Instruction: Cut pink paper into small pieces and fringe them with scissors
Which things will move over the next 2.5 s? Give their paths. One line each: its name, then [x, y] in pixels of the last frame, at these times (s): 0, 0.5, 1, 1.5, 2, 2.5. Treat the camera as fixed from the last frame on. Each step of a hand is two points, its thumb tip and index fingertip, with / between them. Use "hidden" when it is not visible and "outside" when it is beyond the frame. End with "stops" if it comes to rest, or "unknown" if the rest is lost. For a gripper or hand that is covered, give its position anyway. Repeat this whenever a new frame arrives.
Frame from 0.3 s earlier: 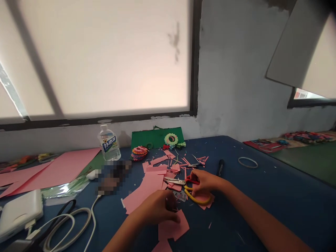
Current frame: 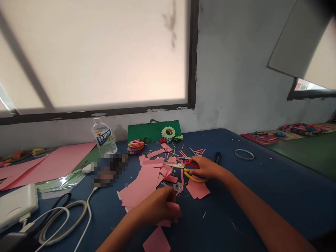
scissors with red and yellow handles: [188, 168] [192, 158] [197, 160] stops
small pink paper square: [174, 211] [168, 176] [164, 182] [163, 176] [171, 181] [171, 178]
small pink paper square: [196, 188] [196, 188] [194, 178] [183, 171] [176, 183] [173, 178]
left hand: [173, 218]/[174, 207] [161, 186]/[163, 191] [166, 180]/[163, 181] [165, 170]/[163, 172] [176, 181]/[174, 184] [172, 180]/[173, 177]
right hand: [190, 173]/[188, 164] [194, 166]/[192, 160] [197, 177]/[191, 172] [182, 165]/[181, 167] [173, 180]/[174, 174] [174, 176]/[177, 177]

